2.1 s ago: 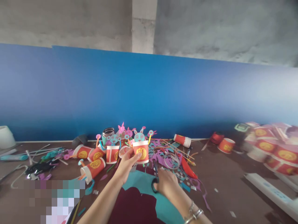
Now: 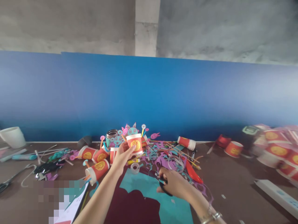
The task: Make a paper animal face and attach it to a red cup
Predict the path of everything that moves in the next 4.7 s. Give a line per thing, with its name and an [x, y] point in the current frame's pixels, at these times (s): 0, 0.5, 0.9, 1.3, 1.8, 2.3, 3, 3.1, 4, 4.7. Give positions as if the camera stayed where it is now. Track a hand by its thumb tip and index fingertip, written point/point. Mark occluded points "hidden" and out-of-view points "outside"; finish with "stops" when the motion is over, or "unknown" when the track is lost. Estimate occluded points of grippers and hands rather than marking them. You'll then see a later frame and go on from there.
red cup decorated with teal animal face: [135, 144] [133, 134] stops
black-handled scissors: [162, 180] [161, 183] [161, 187] [161, 191] [161, 191] [161, 191] [161, 191] [161, 191] [161, 191] [158, 182]
red paper cup: [185, 142] [185, 142] [185, 142] [185, 142] [180, 139] [150, 169] [150, 169] [151, 169] [152, 182] [145, 176]
red paper cup: hidden hidden hidden hidden [188, 140] [162, 154] [178, 143] stops
left hand: [136, 145]/[133, 143] [134, 135]/[132, 136] [129, 136]/[128, 135] [152, 168]/[160, 160] [154, 181]/[162, 173] [152, 173]/[146, 158] [154, 176]/[145, 160] [155, 176]/[146, 160] [150, 190]/[147, 169] [145, 180]/[139, 164]

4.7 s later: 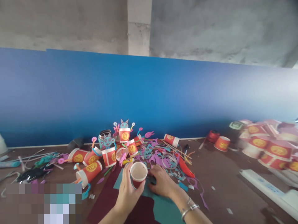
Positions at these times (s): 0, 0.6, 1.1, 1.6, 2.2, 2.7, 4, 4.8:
black-handled scissors: [152, 179] [161, 173] stops
red paper cup: [138, 174] [132, 171] [120, 180] [114, 181] stops
teal paper sheet: [161, 202] [163, 196] [158, 188] [157, 188] [160, 187] stops
small clear tape roll: [129, 167] [129, 167] [129, 167] [129, 167] [134, 168] [139, 186] [138, 190] [136, 187]
left hand: [139, 178]/[133, 163] [135, 175]/[127, 161] [122, 182]/[117, 167] [118, 182]/[109, 164] [141, 217]/[138, 197] [137, 215]/[142, 208] [127, 204]/[138, 194] [136, 207]/[141, 194]
right hand: [152, 184]/[148, 178] [139, 200]/[136, 175] [152, 195]/[141, 184] [154, 178]/[149, 176] [135, 173]/[134, 161] [143, 195]/[139, 179] [158, 167]/[155, 171] [158, 139]/[158, 140]

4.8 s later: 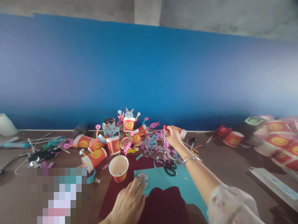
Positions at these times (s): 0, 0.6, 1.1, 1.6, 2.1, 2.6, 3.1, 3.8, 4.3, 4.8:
white marker with red end: hidden hidden hidden hidden hidden hidden hidden [151, 150] [140, 156] [132, 158]
left hand: [141, 195]/[146, 183] [141, 195]/[147, 186] [140, 196]/[147, 186] [141, 195]/[147, 186] [140, 195]/[147, 186] [139, 194]/[146, 185] [139, 195]/[147, 183] [139, 198]/[146, 180] [143, 193]/[147, 179] [146, 192]/[146, 179]

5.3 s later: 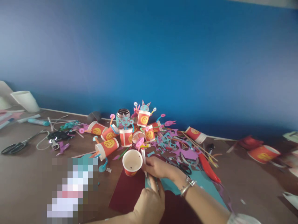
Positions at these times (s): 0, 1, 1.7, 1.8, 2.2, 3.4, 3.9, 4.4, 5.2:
white marker with red end: [144, 157] [156, 157] [174, 176] [175, 181] [178, 198] [164, 183] [164, 183] [180, 214] [139, 204]
left hand: [159, 193]/[158, 180] [155, 193]/[159, 180] [151, 187]/[157, 177] [150, 187]/[156, 177] [150, 185]/[157, 177] [159, 181]/[159, 174] [158, 191]/[157, 173] [160, 194]/[156, 175] [158, 194]/[158, 173]
right hand: [141, 168]/[143, 171] [151, 160]/[151, 168] [164, 174]/[163, 177] [166, 177]/[164, 180] [166, 189]/[165, 192] [157, 187]/[158, 170] [159, 186]/[158, 170] [172, 199]/[166, 196] [145, 201]/[138, 187]

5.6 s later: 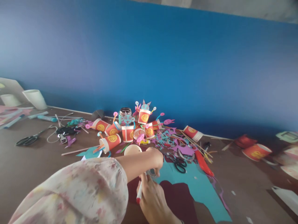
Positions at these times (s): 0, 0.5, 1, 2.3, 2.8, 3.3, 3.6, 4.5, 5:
small clear tape roll: [152, 172] [152, 172] [153, 173] [153, 173] [159, 175] [163, 187] [169, 208] stops
white marker with red end: [140, 190] [141, 190] [153, 201] [177, 174] [177, 171] [176, 167] [173, 163] [160, 167] [161, 166]
left hand: [157, 182]/[158, 167] [158, 181]/[157, 165] [160, 180]/[157, 164] [157, 178]/[155, 164] [158, 173]/[155, 169] [163, 193]/[160, 180] [171, 219]/[163, 195] [160, 197]/[161, 196] [160, 198]/[161, 196]
right hand: [146, 190]/[139, 176] [147, 188]/[140, 178] [152, 192]/[145, 187] [169, 176]/[163, 179] [169, 171]/[164, 169] [175, 161]/[166, 161] [165, 159]/[163, 161] [152, 164]/[157, 169] [152, 163]/[157, 168]

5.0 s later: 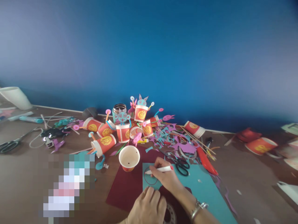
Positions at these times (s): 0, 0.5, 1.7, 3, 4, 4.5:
small clear tape roll: [169, 215] [169, 215] [163, 183] [162, 178] [161, 179] [158, 182]
white marker with red end: [160, 170] [162, 167] [171, 160] [182, 159] [174, 197] [165, 186]
left hand: [160, 204]/[160, 202] [160, 205]/[161, 202] [161, 191]/[162, 174] [159, 185]/[163, 171] [162, 187]/[164, 175] [160, 187]/[162, 178]
right hand: [150, 166]/[156, 172] [153, 161]/[158, 169] [168, 153]/[168, 159] [177, 156]/[178, 162] [169, 185]/[168, 189] [162, 181]/[160, 179]

